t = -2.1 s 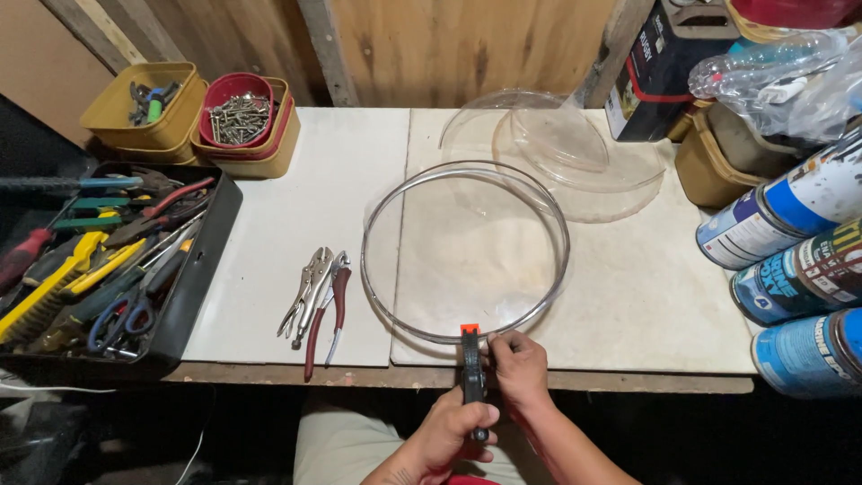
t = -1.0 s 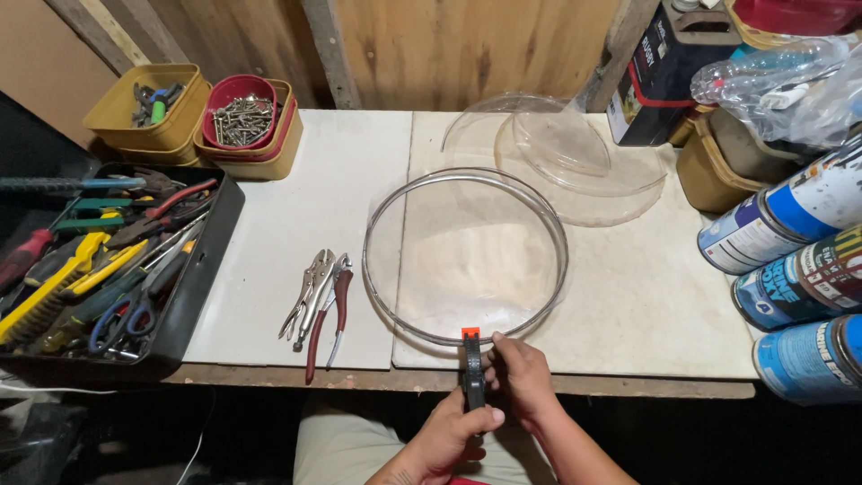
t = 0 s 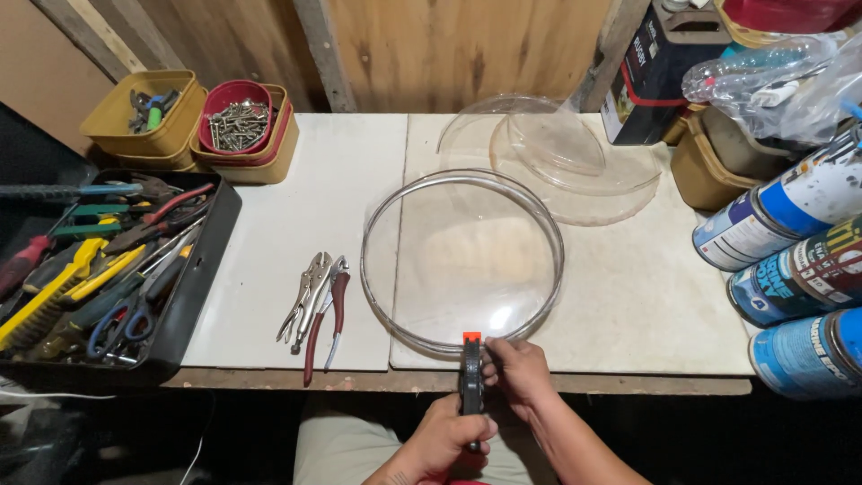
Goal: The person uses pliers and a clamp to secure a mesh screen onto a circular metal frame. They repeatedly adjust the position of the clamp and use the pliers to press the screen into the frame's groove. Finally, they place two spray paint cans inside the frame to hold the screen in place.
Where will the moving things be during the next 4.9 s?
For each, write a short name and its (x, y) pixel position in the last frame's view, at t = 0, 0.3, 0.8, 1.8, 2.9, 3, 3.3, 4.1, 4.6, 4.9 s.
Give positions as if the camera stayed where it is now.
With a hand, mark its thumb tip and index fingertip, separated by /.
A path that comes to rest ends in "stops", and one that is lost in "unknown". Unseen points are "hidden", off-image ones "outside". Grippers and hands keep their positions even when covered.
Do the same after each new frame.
circular metal frame with clear screen: (463, 260) (464, 259) (458, 261) (462, 257) (461, 255) (461, 256) (459, 257) (470, 242) stops
black spring clamp with orange tips: (471, 379) (472, 379) (470, 381) (471, 381) (479, 373) (481, 374) (483, 373) (533, 349) (541, 341) (541, 341)
left hand: (489, 426)/(484, 422) (493, 423)/(482, 419) (490, 422)/(485, 419) (492, 422)/(481, 419) (503, 410)/(489, 410) (505, 407)/(500, 408) (512, 404)/(508, 399) (462, 377)/(468, 382) (407, 363)/(397, 348) (346, 356)/(332, 338)
right hand: (486, 339)/(488, 349) (487, 339)/(490, 349) (483, 343)/(481, 358) (492, 344)/(489, 355) (493, 337)/(501, 360) (493, 338)/(500, 359) (495, 335)/(496, 355) (532, 305)/(534, 322) (561, 293)/(560, 306) (565, 342)/(568, 356)

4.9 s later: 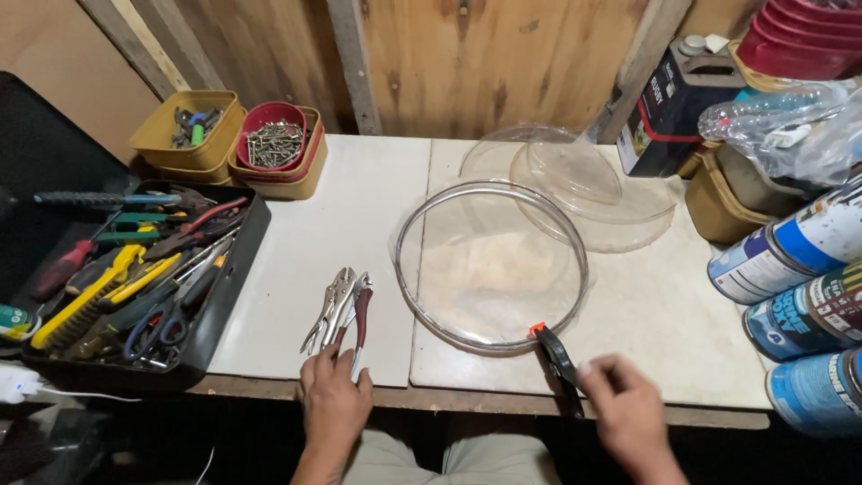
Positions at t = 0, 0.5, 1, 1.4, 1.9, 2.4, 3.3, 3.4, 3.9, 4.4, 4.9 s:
red-handled slip-joint pliers: (354, 323) (374, 310) (378, 324) (429, 364) (442, 368) (443, 369) (445, 367) (444, 368) (445, 366) (431, 368) (421, 364)
left hand: (365, 373)/(351, 354) (351, 344)/(347, 330) (360, 347)/(357, 346) (399, 392)/(406, 387) (422, 385)/(428, 370) (427, 377)/(434, 369) (434, 354)/(432, 380) (435, 355)/(431, 385) (433, 373)/(433, 405) (414, 375)/(427, 393) (419, 376)/(411, 362)
right hand: (583, 369)/(585, 383) (504, 374)/(499, 383) (440, 384)/(438, 389) (437, 299)/(427, 329) (442, 306)/(454, 338) (445, 306)/(449, 335) (446, 286)/(459, 323) (444, 287)/(461, 323) (446, 285)/(457, 319) (431, 285)/(445, 317) (420, 286)/(436, 319)

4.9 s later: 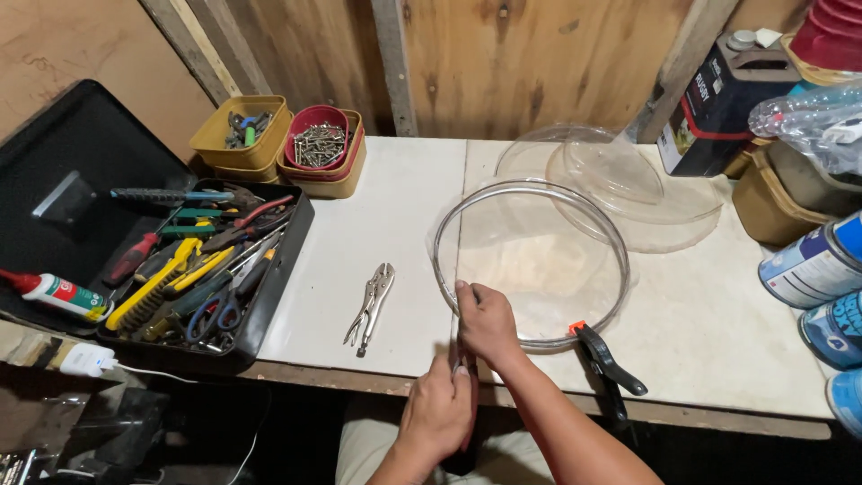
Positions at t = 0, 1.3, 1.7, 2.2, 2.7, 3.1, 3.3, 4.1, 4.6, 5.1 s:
black spring clamp with orange tips: (602, 362) (602, 362) (602, 362) (602, 362) (602, 362) (602, 362) (602, 362) (602, 362) (618, 356) (630, 345)
red-handled slip-joint pliers: (462, 358) (468, 359) (465, 364) (464, 366) (453, 350) (459, 364) (456, 363) (328, 304) (339, 309) (339, 309)
left hand: (461, 369)/(452, 356) (460, 354)/(458, 388) (440, 347)/(467, 396) (479, 403)/(475, 386) (442, 388)/(421, 357) (464, 413)/(438, 389) (466, 413)/(451, 413) (340, 323)/(324, 322) (391, 338)/(371, 318) (370, 347)/(366, 330)
right hand: (461, 281)/(477, 314) (464, 283)/(484, 311) (456, 282)/(478, 309) (474, 284)/(479, 319) (457, 373)/(446, 362) (459, 377)/(457, 381) (460, 379)/(450, 377) (511, 346)/(516, 351) (511, 332)/(527, 347) (512, 329)/(533, 340)

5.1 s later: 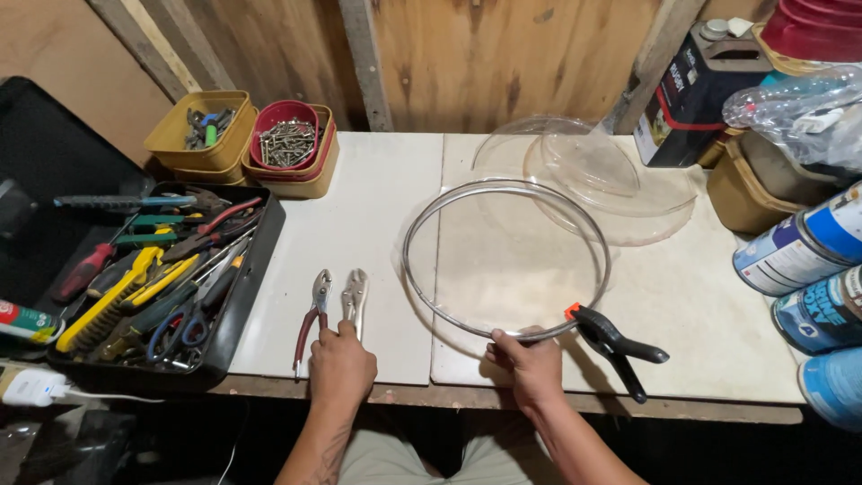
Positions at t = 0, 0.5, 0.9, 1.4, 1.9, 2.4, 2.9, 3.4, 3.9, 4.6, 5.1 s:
black spring clamp with orange tips: (612, 344) (608, 345) (609, 341) (607, 342) (607, 343) (605, 343) (605, 341) (605, 338) (603, 340) (603, 344) (599, 358)
silver locking pliers: (352, 314) (372, 336) (378, 361) (444, 400) (478, 390) (482, 390) (486, 389) (489, 389) (493, 388) (491, 389) (487, 395)
left hand: (350, 353)/(345, 335) (374, 354)/(372, 363) (408, 383)/(414, 369) (427, 442)/(463, 388) (481, 446)/(492, 366) (478, 440)/(496, 367) (486, 437)/(497, 360) (490, 437)/(509, 371) (494, 430)/(509, 374) (495, 410)/(510, 379) (484, 434)/(506, 391)
right hand: (494, 331)/(516, 341) (493, 338)/(510, 345) (495, 338)/(506, 345) (494, 337)/(508, 345) (494, 337)/(510, 350) (495, 335)/(512, 351) (495, 335)/(503, 345) (494, 333)/(505, 348) (495, 333)/(502, 346) (494, 333)/(504, 355) (498, 352)/(505, 364)

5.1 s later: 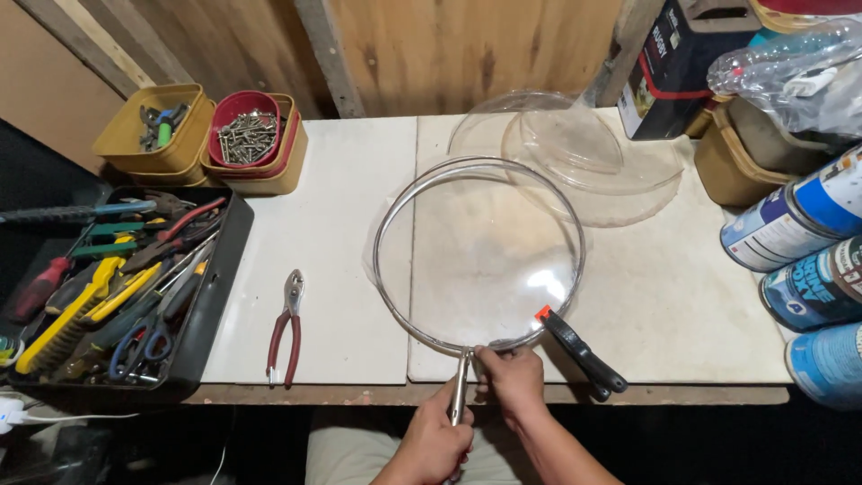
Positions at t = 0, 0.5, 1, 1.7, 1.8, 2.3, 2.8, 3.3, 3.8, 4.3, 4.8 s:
circular metal frame with clear screen: (478, 255) (481, 252) (463, 237) (463, 239) (462, 239) (462, 239) (463, 238) (464, 240) (461, 248) (457, 251) (450, 262)
black spring clamp with orange tips: (578, 349) (583, 349) (565, 328) (564, 331) (564, 331) (564, 332) (564, 332) (566, 333) (559, 343) stops
silver locking pliers: (459, 396) (463, 397) (434, 408) (449, 394) (450, 393) (451, 392) (450, 391) (449, 391) (448, 393) (447, 387) (441, 391)
left hand: (461, 433)/(484, 387) (468, 442)/(485, 386) (435, 456)/(444, 371) (452, 442)/(464, 369) (453, 440)/(468, 376) (460, 438)/(462, 422) (459, 437)/(458, 424) (457, 435)/(455, 429) (458, 428)/(455, 428) (461, 400)/(447, 418) (353, 337)/(334, 328)
right hand: (476, 346)/(483, 358) (480, 347)/(491, 354) (467, 331)/(479, 336) (467, 332)/(481, 338) (468, 334)/(482, 339) (467, 332)/(482, 338) (468, 333)/(482, 339) (467, 333)/(484, 341) (468, 347)/(477, 362) (436, 481)/(408, 447) (423, 462)/(423, 456)

